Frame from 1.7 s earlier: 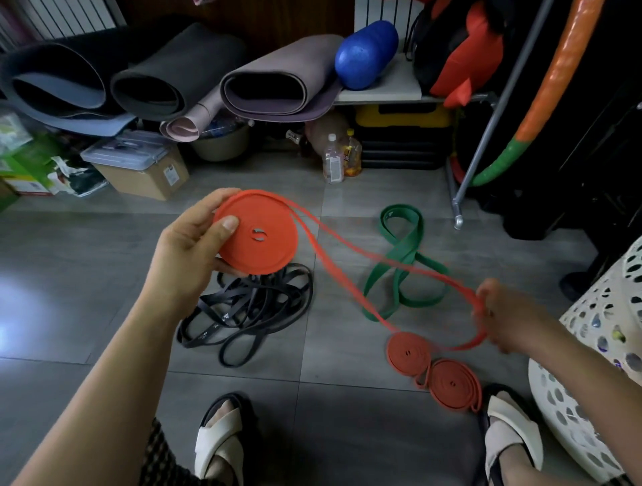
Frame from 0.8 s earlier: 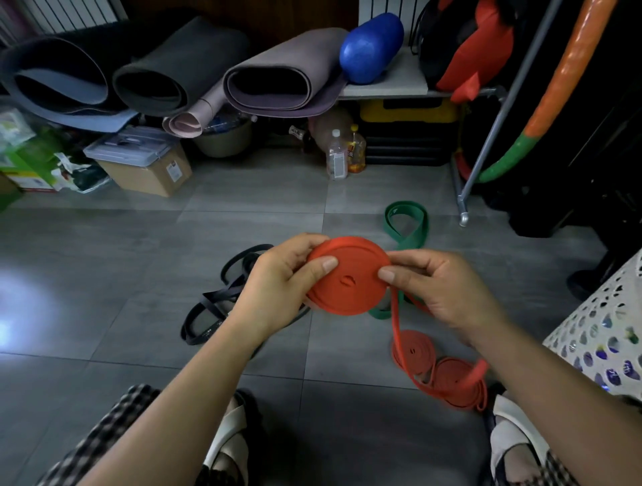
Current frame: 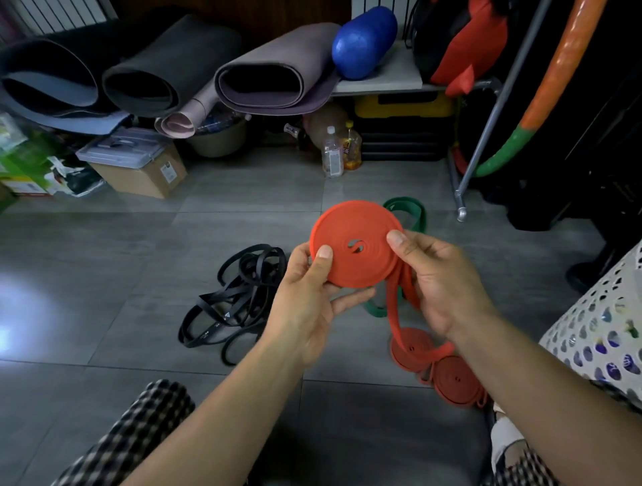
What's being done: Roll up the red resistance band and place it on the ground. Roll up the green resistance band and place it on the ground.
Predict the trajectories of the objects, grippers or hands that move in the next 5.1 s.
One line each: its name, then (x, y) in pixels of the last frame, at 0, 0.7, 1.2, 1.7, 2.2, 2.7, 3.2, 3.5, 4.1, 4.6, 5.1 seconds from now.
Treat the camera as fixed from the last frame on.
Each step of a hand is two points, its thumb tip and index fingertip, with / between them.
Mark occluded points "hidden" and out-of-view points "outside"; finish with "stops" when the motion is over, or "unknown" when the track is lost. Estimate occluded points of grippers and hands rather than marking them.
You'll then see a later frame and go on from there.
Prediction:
red resistance band: (356, 245) (368, 242) (360, 316) (361, 267) (398, 310) (414, 343) (416, 340) (415, 343) (414, 343) (413, 347) (412, 349)
green resistance band: (408, 216) (408, 216) (408, 216) (408, 216) (408, 216) (408, 216) (408, 216) (408, 216) (408, 216) (409, 251) (404, 248)
left hand: (334, 245)/(344, 244) (339, 241)/(348, 237) (365, 285)/(367, 275) (336, 243)/(338, 235) (374, 293)/(378, 288) (395, 346)/(398, 347) (402, 333)/(397, 333) (401, 334)/(395, 324) (400, 338)/(392, 321) (387, 319)/(382, 302) (374, 286)/(365, 282)
right hand: (384, 233)/(378, 234) (393, 244)/(384, 249) (372, 287)/(364, 290) (393, 272)/(386, 274) (413, 278)/(405, 274) (441, 334)/(436, 333) (429, 352)/(428, 352) (426, 368)/(421, 370) (434, 370)/(443, 372) (428, 371)/(432, 373) (443, 352)/(451, 368)

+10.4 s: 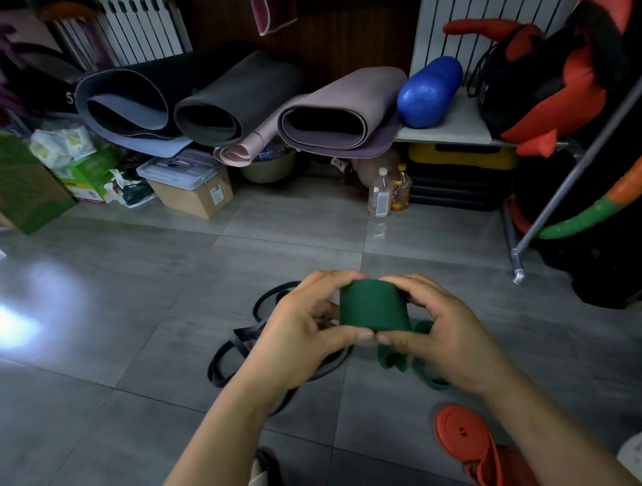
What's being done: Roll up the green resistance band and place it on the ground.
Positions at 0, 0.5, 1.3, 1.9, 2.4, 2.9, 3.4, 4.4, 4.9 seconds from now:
green resistance band: (374, 306) (376, 304) (371, 293) (371, 291) (363, 293) (356, 297) (362, 285) (344, 283) (359, 287)
left hand: (376, 337)/(377, 279) (379, 335)/(370, 259) (368, 317)/(358, 269) (367, 320)/(361, 266) (368, 313)/(363, 263) (358, 324)/(351, 260) (350, 317)/(341, 241) (334, 279)/(330, 257) (337, 291)/(330, 269)
right hand: (372, 342)/(364, 284) (370, 336)/(370, 275) (377, 339)/(373, 264) (381, 328)/(374, 263) (359, 331)/(365, 265) (366, 333)/(363, 271) (364, 325)/(367, 258) (358, 318)/(354, 269) (369, 321)/(361, 268)

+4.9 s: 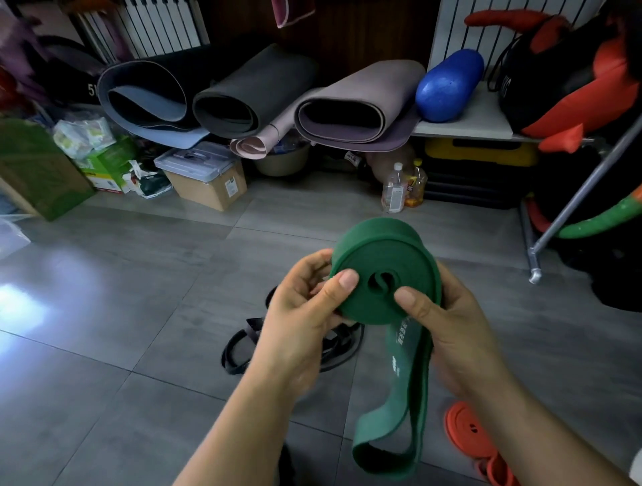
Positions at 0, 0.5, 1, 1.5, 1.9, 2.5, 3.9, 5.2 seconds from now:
green resistance band: (384, 273) (389, 298) (385, 309) (423, 304) (427, 296) (449, 319) (440, 311) hidden
left hand: (362, 276)/(353, 256) (378, 281)/(373, 264) (387, 300)/(377, 268) (407, 298)/(389, 262) (399, 288)/(403, 272) (422, 301)/(418, 289) (422, 305)/(420, 293) unknown
right hand: (397, 304)/(386, 255) (403, 320)/(395, 275) (410, 342)/(399, 294) (446, 324)/(431, 274) (471, 321)/(438, 277) (504, 316)/(465, 280) (499, 315)/(459, 304) unknown

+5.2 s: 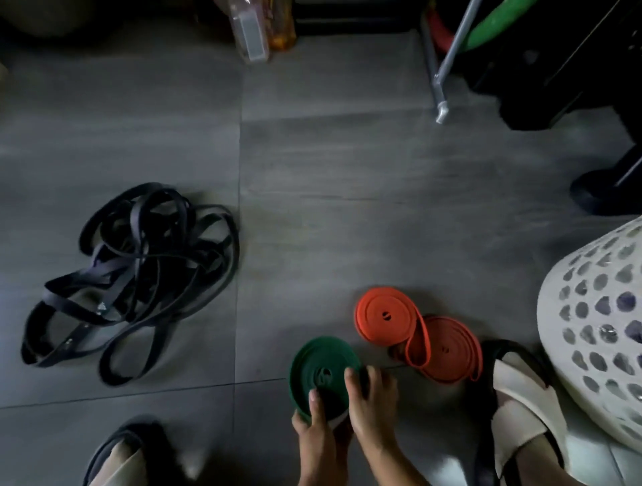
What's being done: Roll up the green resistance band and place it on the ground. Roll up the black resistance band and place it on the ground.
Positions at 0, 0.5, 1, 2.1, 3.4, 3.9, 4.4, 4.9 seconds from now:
black resistance band: (140, 273) (140, 273) (140, 273) (164, 274) (251, 248) (242, 244) (265, 266) (255, 244)

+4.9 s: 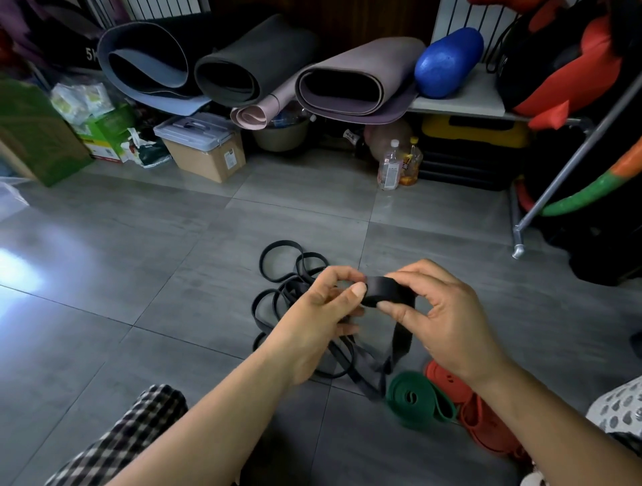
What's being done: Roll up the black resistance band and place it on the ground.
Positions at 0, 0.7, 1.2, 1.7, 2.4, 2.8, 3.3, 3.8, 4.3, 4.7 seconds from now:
black resistance band: (386, 292) (399, 302) (390, 280) (378, 273) (376, 271) (372, 265) (368, 274) (373, 288) (384, 275) (403, 246)
left hand: (363, 286)/(367, 286) (398, 319)/(402, 291) (379, 284)/(387, 271) (378, 284)/(376, 271) (367, 283)/(366, 261) (360, 277)/(355, 254) (358, 291)/(358, 265) (357, 300)/(366, 274) (368, 288)/(375, 252) (393, 261)/(389, 236)
right hand: (369, 304)/(370, 280) (382, 322)/(386, 295) (384, 300)/(383, 272) (375, 295)/(367, 273) (377, 285)/(370, 259) (368, 295)/(363, 266) (370, 298)/(359, 274) (367, 298)/(355, 272) (379, 293)/(371, 265) (424, 269)/(406, 239)

